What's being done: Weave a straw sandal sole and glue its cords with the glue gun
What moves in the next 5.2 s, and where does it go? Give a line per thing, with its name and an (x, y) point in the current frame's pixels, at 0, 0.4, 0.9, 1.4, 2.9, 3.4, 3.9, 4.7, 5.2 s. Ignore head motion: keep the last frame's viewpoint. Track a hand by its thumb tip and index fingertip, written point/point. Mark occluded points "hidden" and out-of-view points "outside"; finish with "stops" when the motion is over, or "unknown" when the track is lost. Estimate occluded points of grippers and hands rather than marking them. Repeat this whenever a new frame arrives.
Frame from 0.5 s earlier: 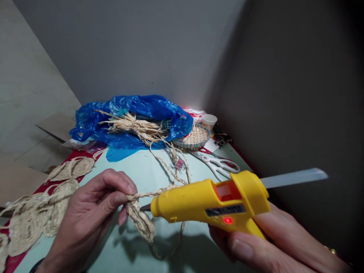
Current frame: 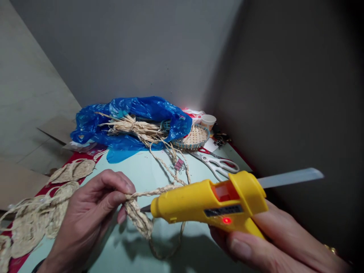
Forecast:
yellow hot glue gun: hidden hidden (222, 207) (224, 209) hidden hidden hidden (239, 190) (236, 189)
woven straw sole with trailing braided cord: (139, 217) (137, 214) (135, 214) (133, 214) (135, 213) (143, 220) (142, 213) (134, 186) (150, 206)
left hand: (129, 189)/(127, 194) (131, 189)/(125, 194) (125, 187)/(123, 193) (124, 187)/(120, 191) (127, 186)/(123, 190) (132, 188)/(131, 194) (133, 188)/(131, 193) (125, 173)/(124, 177) (136, 187)/(136, 191)

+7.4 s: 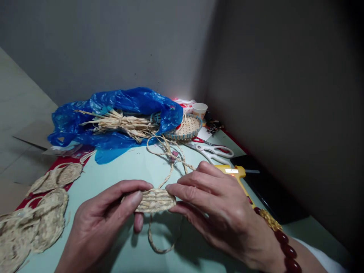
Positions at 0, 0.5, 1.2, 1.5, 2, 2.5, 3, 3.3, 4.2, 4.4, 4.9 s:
woven straw sole with trailing braided cord: (152, 201) (155, 204) (153, 206) (159, 207) (161, 214) (162, 213) (163, 217) (156, 211) (155, 212) (153, 215) (156, 217)
left hand: (141, 192)/(145, 190) (145, 198)/(148, 194) (146, 196)/(149, 196) (154, 199)/(158, 201) (162, 203)/(162, 217) (157, 199)/(166, 207) (169, 205)/(165, 228) (142, 184)/(165, 197) (129, 180)/(137, 180) (148, 190)/(153, 193) (160, 198)/(161, 213)
right hand: (174, 206)/(170, 197) (173, 215)/(167, 197) (168, 216)/(161, 200) (169, 219)/(163, 199) (168, 224)/(161, 206) (172, 230)/(168, 200) (166, 221)/(165, 205) (172, 219)/(166, 199) (170, 221)/(167, 194) (167, 228)/(164, 201) (166, 226)/(161, 208)

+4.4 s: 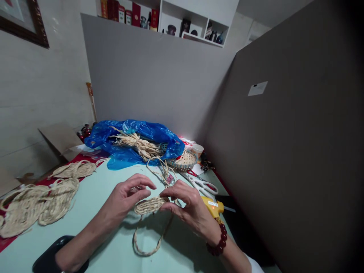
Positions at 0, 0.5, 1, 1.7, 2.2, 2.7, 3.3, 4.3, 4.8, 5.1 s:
woven straw sole with trailing braided cord: (151, 206) (150, 210) (156, 211) (157, 203) (152, 197) (147, 201) (161, 204) (148, 204) (142, 207) (141, 207)
left hand: (152, 188)/(153, 193) (156, 199)/(153, 212) (163, 203)/(160, 218) (160, 201)/(156, 213) (155, 194)/(150, 206) (157, 189)/(154, 192) unknown
right hand: (160, 211)/(159, 200) (158, 212)/(156, 205) (156, 219)/(159, 201) (172, 195)/(167, 199) (170, 197)/(160, 195) (163, 192)/(157, 194) (167, 188)/(173, 190) (162, 203)/(166, 200) unknown

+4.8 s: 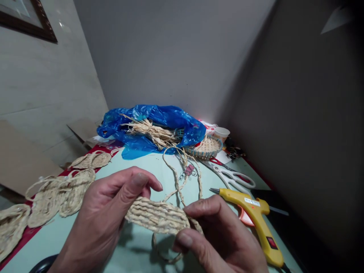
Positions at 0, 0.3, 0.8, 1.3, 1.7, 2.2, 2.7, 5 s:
woven straw sole with trailing braided cord: (158, 216) (156, 217) (160, 203) (164, 198) (169, 193) (171, 191) (169, 193) (167, 203)
left hand: (146, 172)/(153, 190) (146, 171)/(151, 193) (135, 162)/(146, 167) (158, 177)/(153, 179) (160, 181)/(160, 192) (171, 193)/(173, 203) (174, 192)/(174, 203) (189, 218)/(176, 206)

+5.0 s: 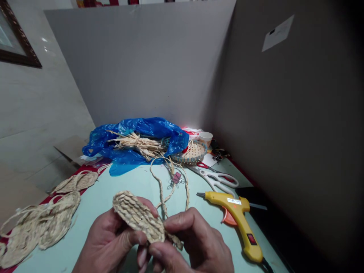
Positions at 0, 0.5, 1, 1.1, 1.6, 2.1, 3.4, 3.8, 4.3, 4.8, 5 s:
woven straw sole with trailing braided cord: (139, 217) (141, 212) (149, 200) (151, 205) (163, 223) (166, 208) (174, 221) (172, 224) (162, 213) (161, 215) (160, 206)
left hand: (155, 228)/(152, 218) (155, 220)/(154, 212) (150, 198)/(155, 192) (152, 202)/(157, 193) (169, 219)/(168, 192) (173, 214)/(168, 205) (173, 219)/(173, 218) (171, 219)/(174, 215) (169, 218)/(168, 211) (165, 216)/(164, 221) (163, 205)/(162, 204)

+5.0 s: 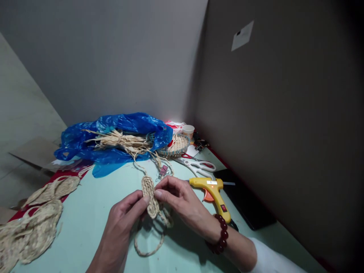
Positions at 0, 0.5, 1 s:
woven straw sole with trailing braided cord: (150, 197) (138, 199) (141, 228)
left hand: (152, 197)/(152, 196) (126, 184)/(132, 176) (157, 206)/(153, 216)
right hand: (152, 192)/(156, 195) (154, 193)/(153, 201) (164, 184)/(159, 187)

